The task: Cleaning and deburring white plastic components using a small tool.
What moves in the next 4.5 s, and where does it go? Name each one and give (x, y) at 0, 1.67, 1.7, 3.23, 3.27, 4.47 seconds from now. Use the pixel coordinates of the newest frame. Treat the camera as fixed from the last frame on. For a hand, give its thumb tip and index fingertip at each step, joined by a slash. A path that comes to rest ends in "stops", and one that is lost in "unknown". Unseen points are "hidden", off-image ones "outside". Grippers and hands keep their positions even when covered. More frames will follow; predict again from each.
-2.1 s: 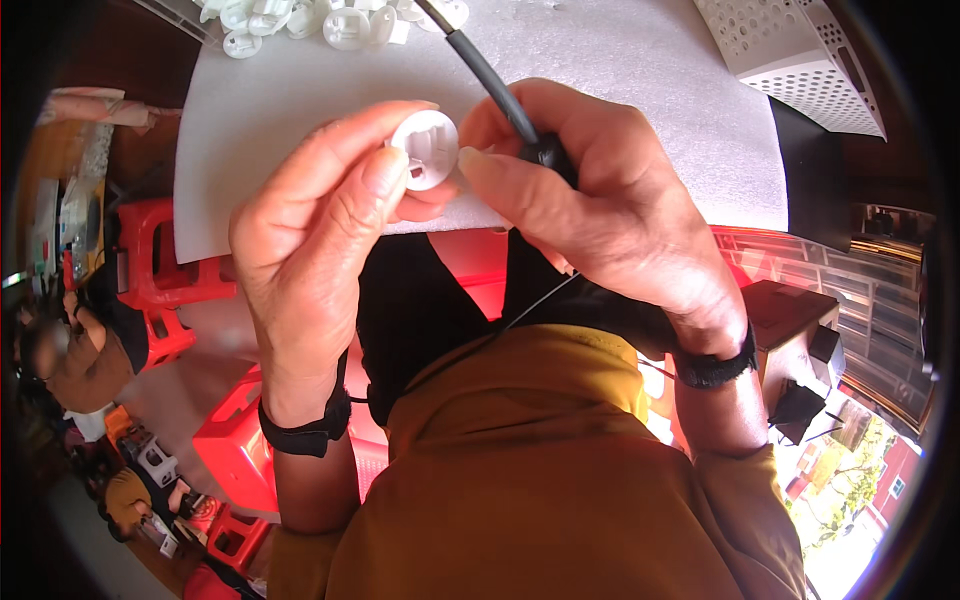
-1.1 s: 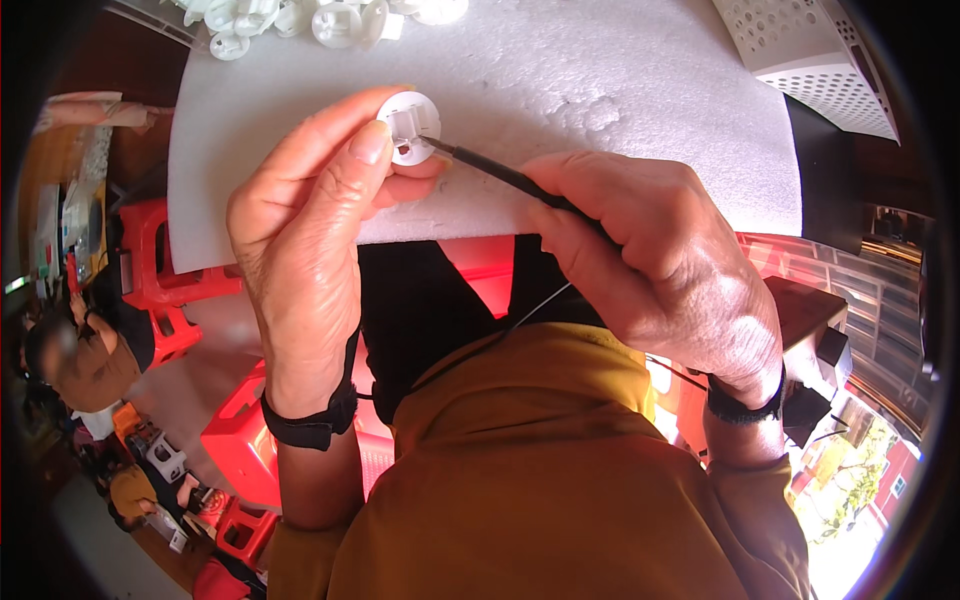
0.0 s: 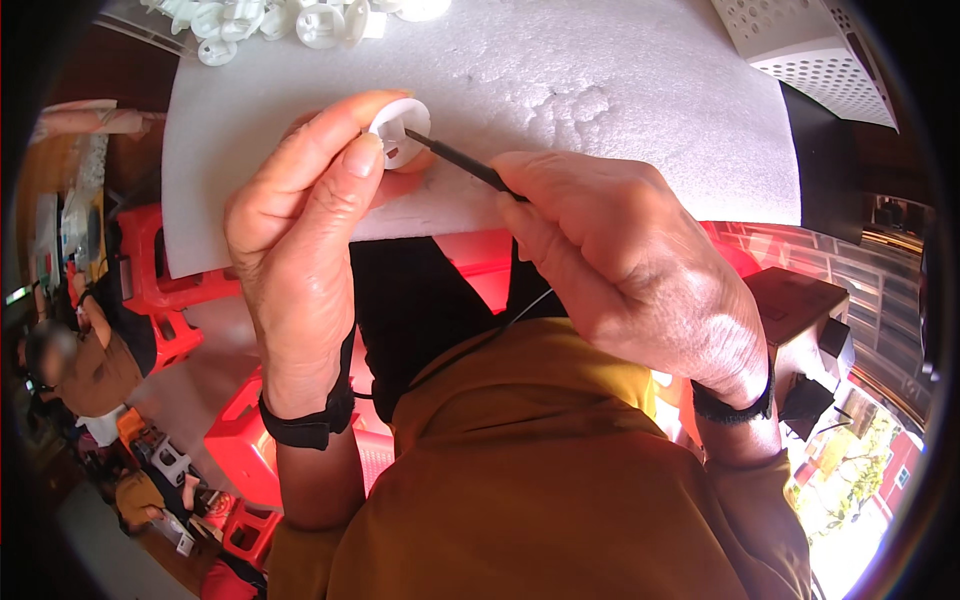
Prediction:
grey and black deburring tool: (498, 181) (456, 199) (454, 198) (515, 107) (516, 110) hidden
round white plastic component: (399, 132) (380, 136) (378, 134) (426, 158) (427, 160) hidden
left hand: (353, 149)/(375, 97) (342, 160)/(360, 105) (343, 160)/(360, 105) (349, 191)/(393, 110) (355, 190)/(398, 109) (343, 127)/(400, 75)
right hand: (530, 221)/(512, 181) (481, 253)/(498, 249) (481, 255)/(499, 250) (443, 189)/(475, 182) (448, 192)/(479, 184) unknown

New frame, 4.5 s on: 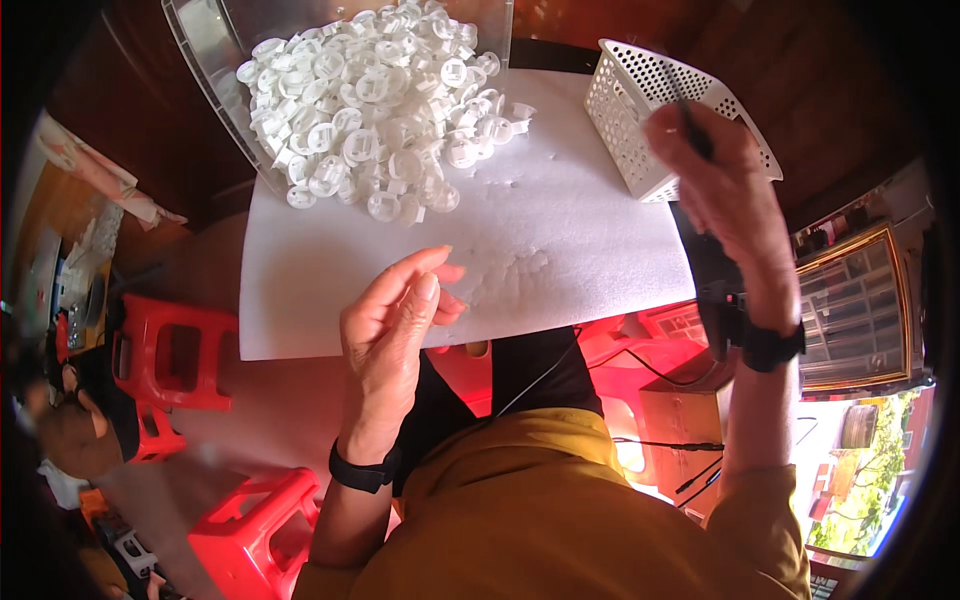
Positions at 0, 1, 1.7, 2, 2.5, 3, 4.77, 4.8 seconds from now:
grey and black deburring tool: (690, 124) (495, 172) (512, 195) (513, 194) (521, 217) (527, 220) (511, 271) (507, 275)
round white plastic component: hidden (458, 210) (464, 223) (466, 231) (469, 241) (482, 238) (489, 244) (487, 245)
left hand: (424, 278)/(442, 251) (437, 232)/(438, 210) (442, 229)/(448, 209) (443, 234)/(448, 210) (448, 253)/(452, 215) (462, 250)/(461, 211) (464, 264)/(481, 217) (463, 264)/(481, 219)
right hand: (651, 136)/(654, 141) (484, 207)/(489, 223) (489, 220)/(498, 239) (482, 221)/(483, 227) (494, 257)/(496, 248) (497, 268)/(504, 248) (519, 280)/(516, 247) (519, 282)/(516, 249)

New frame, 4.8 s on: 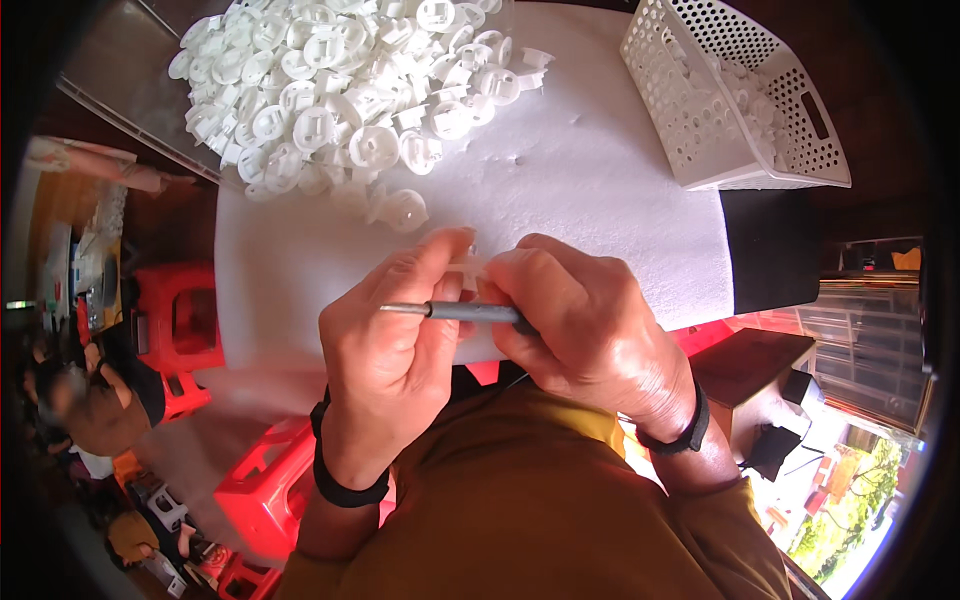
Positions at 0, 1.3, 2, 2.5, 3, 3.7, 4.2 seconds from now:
grey and black deburring tool: (492, 313) (505, 250) (505, 245) (510, 238) (531, 294) (516, 295) (505, 290)
round white plastic component: (468, 271) (448, 291) (458, 278) (459, 265) (452, 250) (447, 253) (445, 256)
left hand: (438, 292)/(459, 236) (422, 302)/(451, 254) (433, 285)/(464, 243) (436, 270)/(460, 232) (428, 252)/(450, 217) (416, 259)/(438, 221) (419, 262)/(438, 226)
right hand: (510, 317)/(503, 284) (469, 297)/(484, 309) (471, 295)/(484, 292) (482, 286)/(491, 285) (545, 320)/(541, 306) (537, 327)/(528, 302) (537, 323)/(541, 322)

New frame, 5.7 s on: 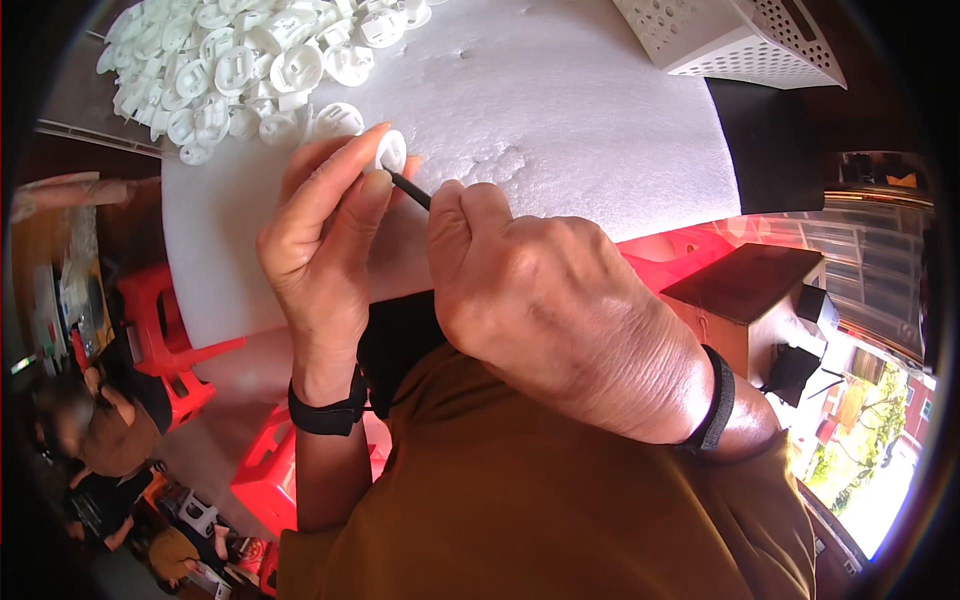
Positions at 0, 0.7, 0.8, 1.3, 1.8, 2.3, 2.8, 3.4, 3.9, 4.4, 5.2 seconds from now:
grey and black deburring tool: (425, 199) (439, 128) (404, 132) hidden (389, 49) (436, 93) (456, 89) (465, 99) (436, 127) (428, 137) (431, 128)
round white plastic component: (390, 156) (367, 161) (364, 168) hidden hidden hidden hidden hidden hidden hidden hidden
round white plastic component: hidden hidden hidden hidden hidden (392, 150) (387, 154) (383, 160) (377, 176) (388, 178) (391, 162)
left hand: (384, 174)/(387, 130) (323, 180)/(347, 126) (329, 179)/(353, 123) (352, 180)/(386, 138) (374, 175)/(400, 140) (369, 180)/(380, 115) (361, 177)/(372, 119) (375, 188)/(370, 118) (336, 179)/(375, 138) (360, 174)/(386, 142) (356, 161)/(378, 129)
right hand: (499, 256)/(479, 209) (422, 175)/(439, 169) (398, 184)/(424, 181) outside (380, 74)/(395, 47) (386, 128)/(413, 138) (407, 134)/(413, 143) (427, 141)/(428, 152) (415, 185)/(413, 175) (409, 189)/(419, 191) (413, 182)/(436, 183)

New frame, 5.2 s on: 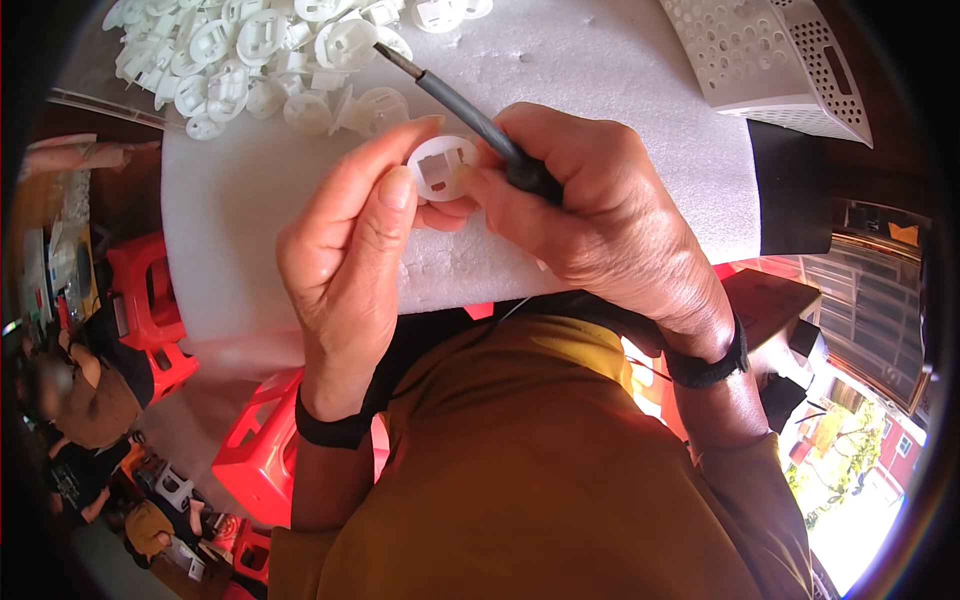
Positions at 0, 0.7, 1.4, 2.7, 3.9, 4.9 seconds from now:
grey and black deburring tool: (492, 136) (485, 172) (479, 189) (545, 136) (542, 214) (529, 215)
round white plastic component: (444, 168) (459, 172) (457, 173) (468, 175) (442, 158) (436, 159)
left hand: (406, 164)/(430, 127) (439, 178)/(456, 134) (440, 183)/(461, 139) (441, 180)/(474, 137) (415, 155)/(436, 127) (417, 152)/(433, 121)
right hand: (467, 194)/(488, 197) (492, 193)/(493, 185) (503, 216)/(499, 196) (502, 193)/(504, 196) (566, 249)/(550, 214) (558, 249)/(546, 219)

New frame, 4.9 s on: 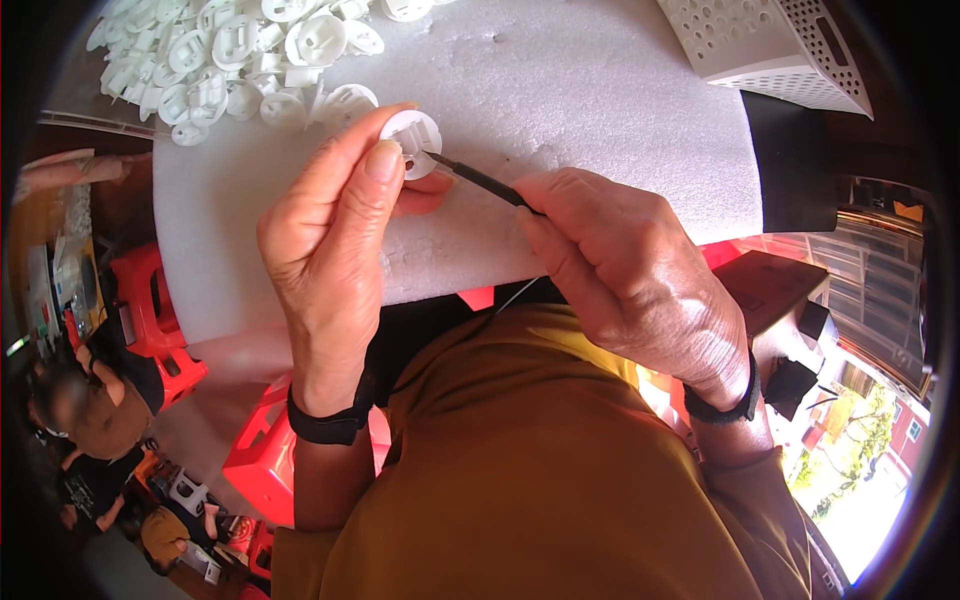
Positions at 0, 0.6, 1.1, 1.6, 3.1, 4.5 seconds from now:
grey and black deburring tool: (510, 195) (494, 195) (542, 194) (478, 129) (466, 196) (515, 40)
round white plastic component: (410, 144) (411, 165) (393, 155) (397, 158) (391, 168) hidden
left hand: (388, 137)/(406, 106) (391, 159)/(412, 123) (357, 159)/(390, 113) (359, 176)/(381, 119) (360, 162)/(390, 120) (422, 202)/(455, 217)
right hand: (542, 230)/(528, 198) (543, 238)/(546, 231) (560, 227)/(550, 211) (471, 177)/(472, 165) (550, 241)/(510, 195) (482, 83)/(504, 73)

